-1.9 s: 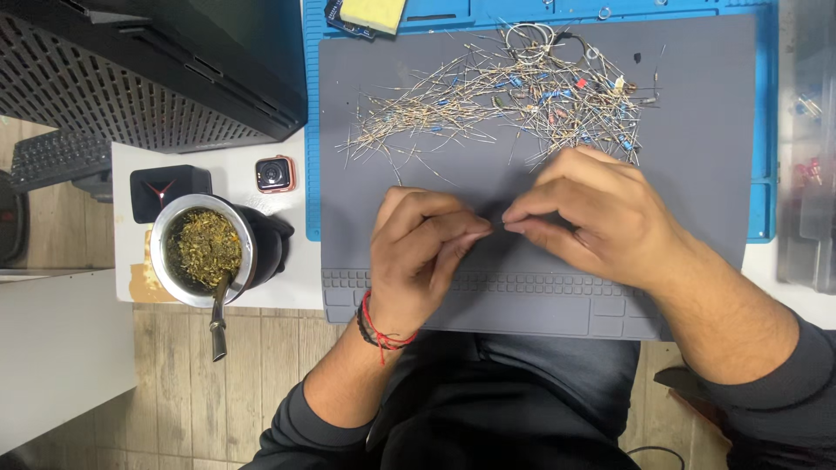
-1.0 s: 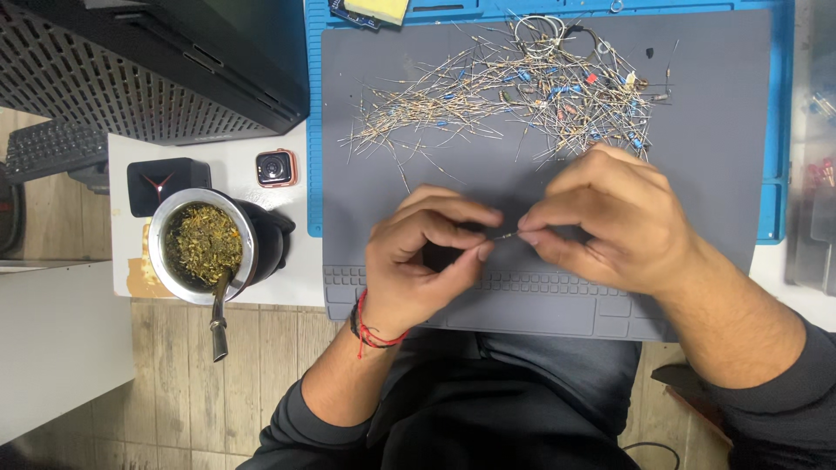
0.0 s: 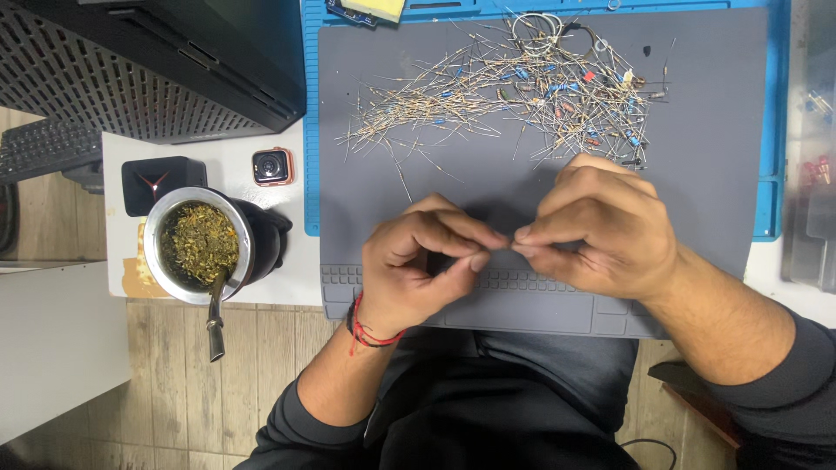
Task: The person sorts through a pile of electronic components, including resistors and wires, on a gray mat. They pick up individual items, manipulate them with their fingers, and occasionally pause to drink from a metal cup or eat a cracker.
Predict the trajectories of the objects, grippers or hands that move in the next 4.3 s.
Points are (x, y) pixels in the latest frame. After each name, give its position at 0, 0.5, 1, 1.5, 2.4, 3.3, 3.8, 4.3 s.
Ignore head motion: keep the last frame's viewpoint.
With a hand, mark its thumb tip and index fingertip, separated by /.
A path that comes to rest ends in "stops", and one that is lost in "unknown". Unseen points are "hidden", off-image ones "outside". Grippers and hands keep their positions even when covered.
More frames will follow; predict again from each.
left hand: (488, 253)/(469, 261) (498, 245)/(501, 244) (494, 247)/(499, 248) (492, 243)/(501, 246) (488, 238)/(491, 237) (492, 251)/(502, 254) (483, 244)/(494, 248) (482, 244)/(488, 248)
right hand: (518, 250)/(523, 238) (520, 242)/(522, 233) (519, 232)/(521, 229) (523, 237)/(509, 231) (519, 241)/(528, 209) (518, 241)/(522, 234) (516, 249)/(518, 239) (519, 243)/(526, 228)

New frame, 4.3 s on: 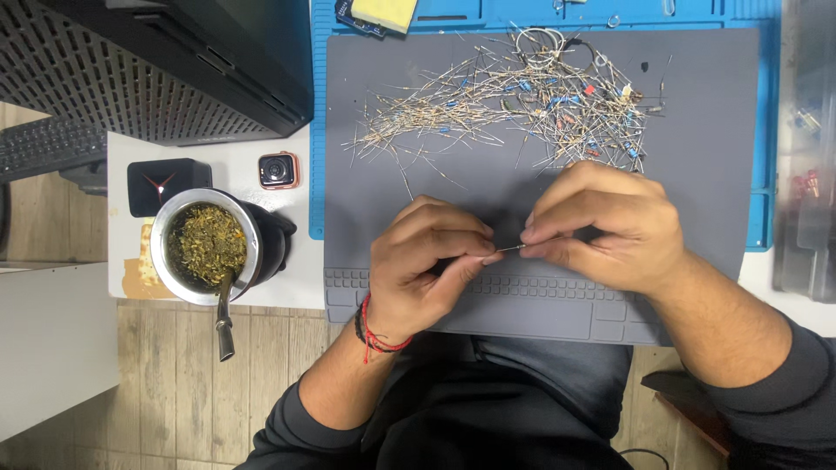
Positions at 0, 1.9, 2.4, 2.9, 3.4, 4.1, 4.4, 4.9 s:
left hand: (487, 250)/(493, 254) (501, 245)/(501, 222) (503, 241)/(505, 223) (502, 240)/(505, 220) (434, 227)/(432, 191) (412, 240)/(388, 183) (410, 238)/(379, 173) (418, 227)/(386, 168)
right hand: (523, 250)/(529, 235) outside/(631, 444) unknown

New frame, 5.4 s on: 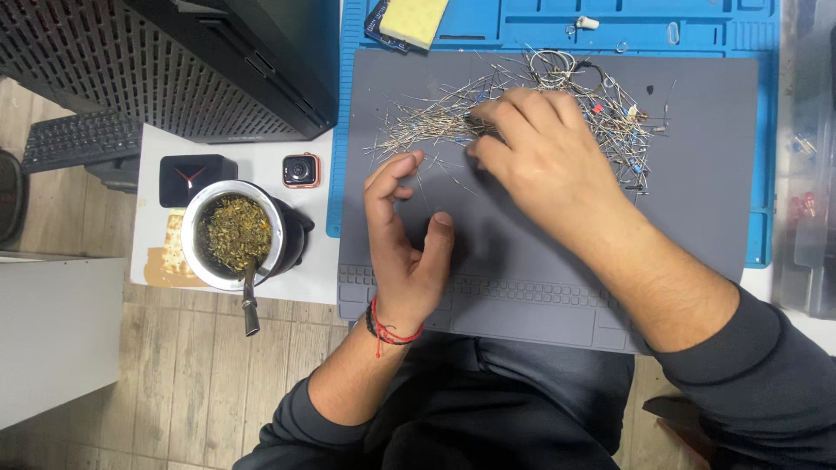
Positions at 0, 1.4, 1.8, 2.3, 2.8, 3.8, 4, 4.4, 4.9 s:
left hand: (437, 219)/(412, 165) (444, 214)/(434, 170) (446, 212)/(437, 172) (445, 210)/(439, 173) (446, 211)/(440, 174) (462, 195)/(462, 192) (465, 197)/(464, 190) (460, 200)/(469, 192) (471, 202)/(472, 194)
right hand: (482, 157)/(484, 151) (487, 147)/(488, 145) (510, 142)/(499, 130) (501, 142)/(505, 137) (501, 144)/(503, 142) (488, 186)/(494, 166) (488, 183)/(489, 174) (486, 193)/(489, 182) (492, 186)/(490, 185)

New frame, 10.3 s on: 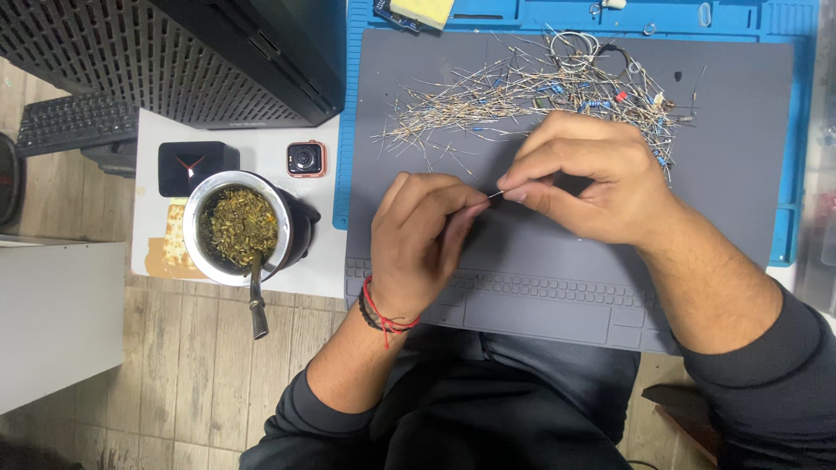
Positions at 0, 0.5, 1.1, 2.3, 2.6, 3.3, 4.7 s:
metal-rimmed mate cup with straw: (244, 227) (244, 227) (244, 227) (244, 227) (240, 232) (313, 262) (538, 353)
small resistor with thin wire leads: (499, 193) (497, 191) (496, 189) hidden hidden (503, 154) (503, 154)
left hand: (474, 201)/(481, 202) (469, 200)/(474, 201) (469, 197)/(472, 196) (297, 312)/(154, 309) (292, 260)/(144, 243) (366, 324)/(189, 237) (561, 444)/(448, 285)
right hand: (509, 187)/(507, 183) (514, 184)/(507, 173) (508, 185)/(506, 180) (558, 99)/(562, 89) (510, 144)/(520, 130) (572, 85)/(573, 70) (562, 85)/(556, 84)

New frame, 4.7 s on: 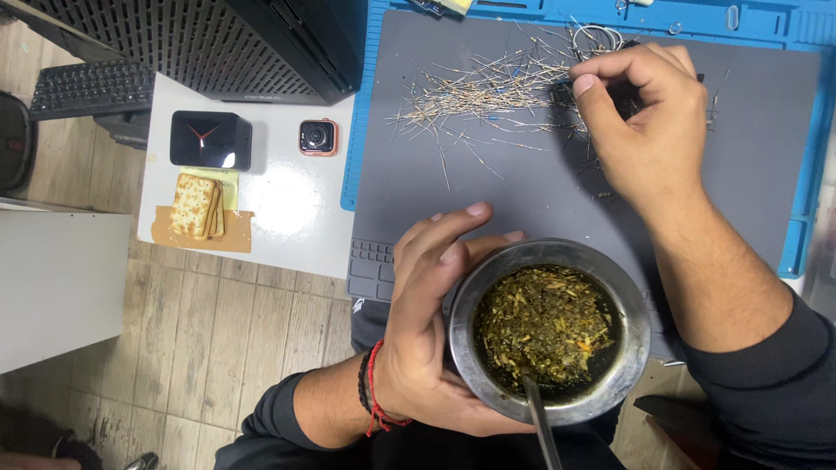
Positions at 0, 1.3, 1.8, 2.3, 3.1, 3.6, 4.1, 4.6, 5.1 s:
metal-rimmed mate cup with straw: (546, 330) (552, 321) (477, 226) (469, 213) (436, 195) (313, 205) (242, 173) (235, 172) (236, 172)
left hand: (560, 425)/(460, 256) (558, 411)/(469, 244) (497, 309)/(397, 163) (493, 285)/(399, 159) (458, 237)/(346, 153) (366, 264)/(199, 174) (297, 207)/(136, 156) (289, 202)/(136, 168) (214, 275)/(123, 212)
right hand: (584, 77)/(577, 76) (584, 77)/(577, 79) (584, 78)/(576, 79) (583, 79)/(576, 78) (580, 82)/(571, 83) (579, 84)/(571, 85) (579, 81)/(570, 81) (574, 84)/(566, 83) outside

